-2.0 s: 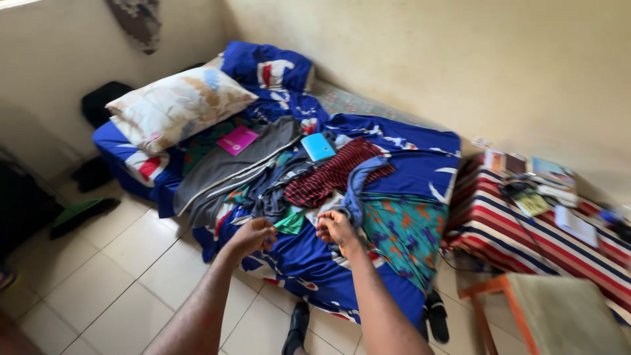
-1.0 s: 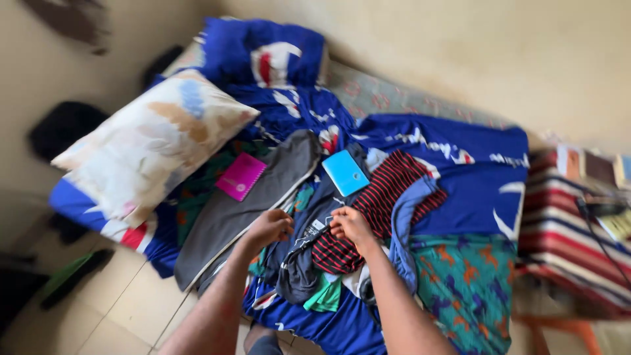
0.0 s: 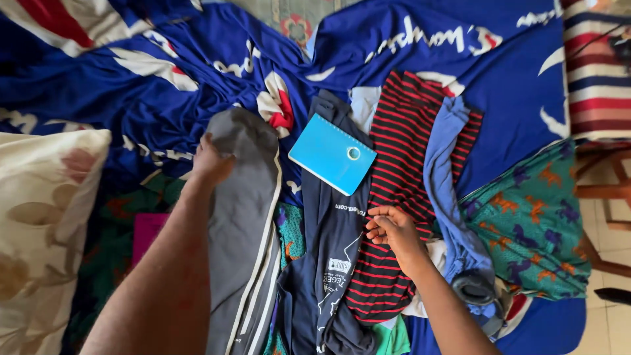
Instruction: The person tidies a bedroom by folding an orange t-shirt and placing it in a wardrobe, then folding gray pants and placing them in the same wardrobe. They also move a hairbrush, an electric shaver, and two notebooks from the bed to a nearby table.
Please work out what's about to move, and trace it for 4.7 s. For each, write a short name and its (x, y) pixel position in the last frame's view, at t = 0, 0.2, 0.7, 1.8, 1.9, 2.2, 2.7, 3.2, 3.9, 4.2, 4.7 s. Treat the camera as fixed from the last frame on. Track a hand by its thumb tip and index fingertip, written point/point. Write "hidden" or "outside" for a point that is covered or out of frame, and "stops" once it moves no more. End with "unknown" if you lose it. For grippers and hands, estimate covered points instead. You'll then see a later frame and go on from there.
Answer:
gray pants with white stripes: (242, 227) (237, 218) (247, 225) hidden hidden outside outside outside outside outside outside
left hand: (233, 156)/(208, 133) (232, 156)/(200, 140) (242, 178)/(248, 176) unknown
right hand: (377, 216)/(370, 214) (376, 221)/(368, 219) (388, 254)/(380, 251) unknown

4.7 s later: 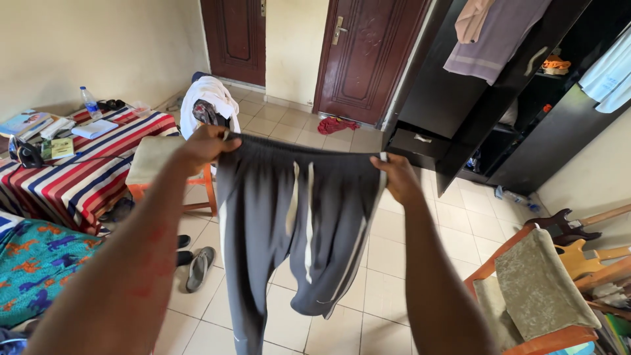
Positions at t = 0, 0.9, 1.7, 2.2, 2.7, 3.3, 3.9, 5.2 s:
gray pants with white stripes: (294, 217) (280, 188) (262, 212) (250, 218) (261, 242) (243, 239) (256, 239) (260, 225)
left hand: (242, 143)/(239, 142) (260, 157)/(236, 137) (277, 141)/(280, 139) (202, 121)/(228, 127) (231, 201)/(235, 185) (230, 193)/(226, 181) (237, 144)/(244, 151) (256, 188)/(238, 162)
right hand: (373, 157)/(371, 160) (303, 144)/(297, 124) (290, 215)/(288, 192) (311, 159)/(293, 161) (306, 195)/(303, 200) (294, 199)/(302, 194) (308, 205)/(302, 201) (299, 202)/(303, 190)

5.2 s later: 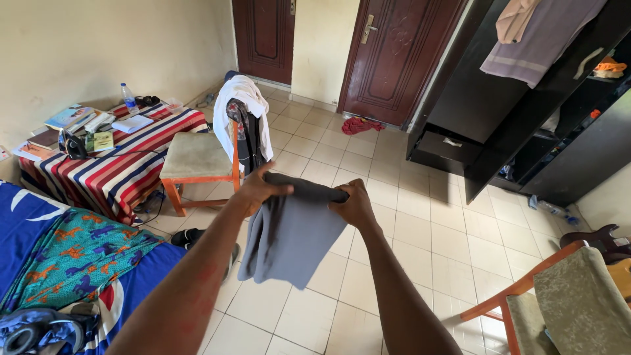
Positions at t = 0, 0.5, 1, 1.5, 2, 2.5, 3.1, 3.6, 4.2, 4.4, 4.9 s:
gray pants with white stripes: (291, 227) (302, 237) (287, 240) (294, 237) (277, 232) (287, 204) (312, 207) (366, 188) (461, 181) (478, 172) (516, 131)
left hand: (289, 191)/(271, 163) (278, 202)/(274, 195) (271, 170)/(278, 175) (247, 184)/(262, 189) (254, 178)/(232, 165) (265, 178)/(263, 156) (291, 180)/(289, 174) (382, 165)/(378, 165) (451, 144)/(432, 155) (489, 133)/(477, 154) (524, 116)/(528, 121)
right hand: (331, 207)/(335, 194) (334, 199)/(340, 182) (327, 227)/(327, 205) (332, 193)/(334, 187) (313, 229)/(317, 192) (320, 195)/(330, 172) (352, 178)/(357, 176) (389, 189)/(382, 168) (469, 171)/(472, 169) (480, 158)/(484, 158) (543, 144)/(563, 152)

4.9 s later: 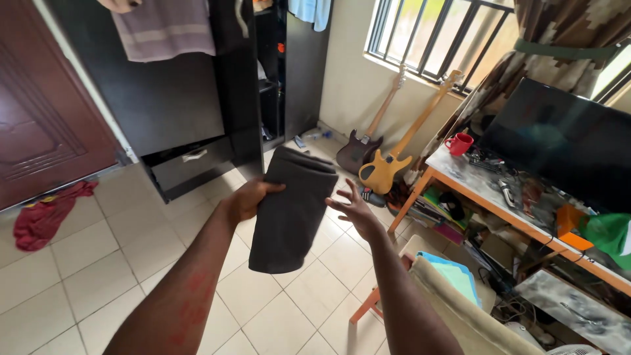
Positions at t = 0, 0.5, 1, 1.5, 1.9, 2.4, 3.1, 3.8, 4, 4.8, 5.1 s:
gray pants with white stripes: (291, 209) (313, 148) (325, 96) (335, 57) (329, 32) (294, 3) outside outside outside outside outside
dark wardrobe door with metal handle: (239, 84) (239, 84) (239, 84) (239, 84) (239, 84) (239, 84) (239, 84) (239, 84) (239, 84) (239, 84) (225, 25)
left hand: (283, 186)/(290, 179) (307, 107)/(313, 108) (304, 76)/(311, 80) (314, 48)/(315, 49) (310, 29)/(305, 25) (275, 14)/(260, 0) outside (212, 14)/(202, 8) (222, 19)/(213, 12) (270, 66)/(268, 66) (275, 92)/(274, 92)
right hand: (329, 201)/(346, 182) (343, 154)/(332, 152) (344, 90)/(342, 87) (351, 44)/(349, 45) (344, 20)/(341, 25) (305, 1)/(299, 2) outside (225, 8)/(221, 4) (234, 11)/(227, 5) (266, 27)/(254, 10) (264, 28)/(261, 0)

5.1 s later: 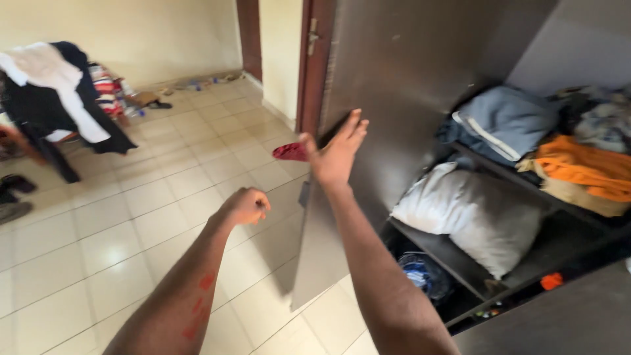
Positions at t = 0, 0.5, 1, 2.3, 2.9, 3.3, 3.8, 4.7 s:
dark wardrobe door with metal handle: (370, 118) (362, 153) (452, 188) (367, 230) hidden hidden hidden hidden
left hand: (256, 207)/(266, 208) (212, 195)/(219, 199) (304, 207)/(306, 211) (84, 262)/(100, 262) outside outside outside outside
right hand: (303, 137)/(360, 112) (333, 164)/(363, 131) (469, 246)/(487, 243) (160, 202)/(151, 204) outside outside outside outside

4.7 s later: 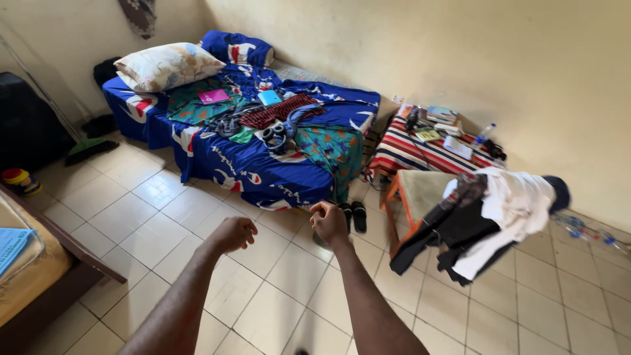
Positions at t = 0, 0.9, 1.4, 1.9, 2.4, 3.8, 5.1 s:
pink spiral notebook: (213, 97) (213, 97) (213, 97) (213, 97) (213, 97) (222, 101) (157, 88)
blue spiral notebook: (269, 98) (269, 98) (269, 98) (269, 98) (269, 98) (282, 90) (197, 69)
left hand: (247, 231)/(254, 233) (212, 137)/(218, 142) (218, 110)/(221, 114) (205, 75)/(210, 79) (213, 71)/(217, 74) (215, 97)/(207, 101) (147, 82)/(146, 85)
right hand: (317, 211)/(310, 212) (265, 118)/(260, 118) (258, 103)/(255, 103) (247, 81)/(247, 80) (243, 79)/(243, 75) (288, 99)/(289, 103) (207, 71)/(205, 70)

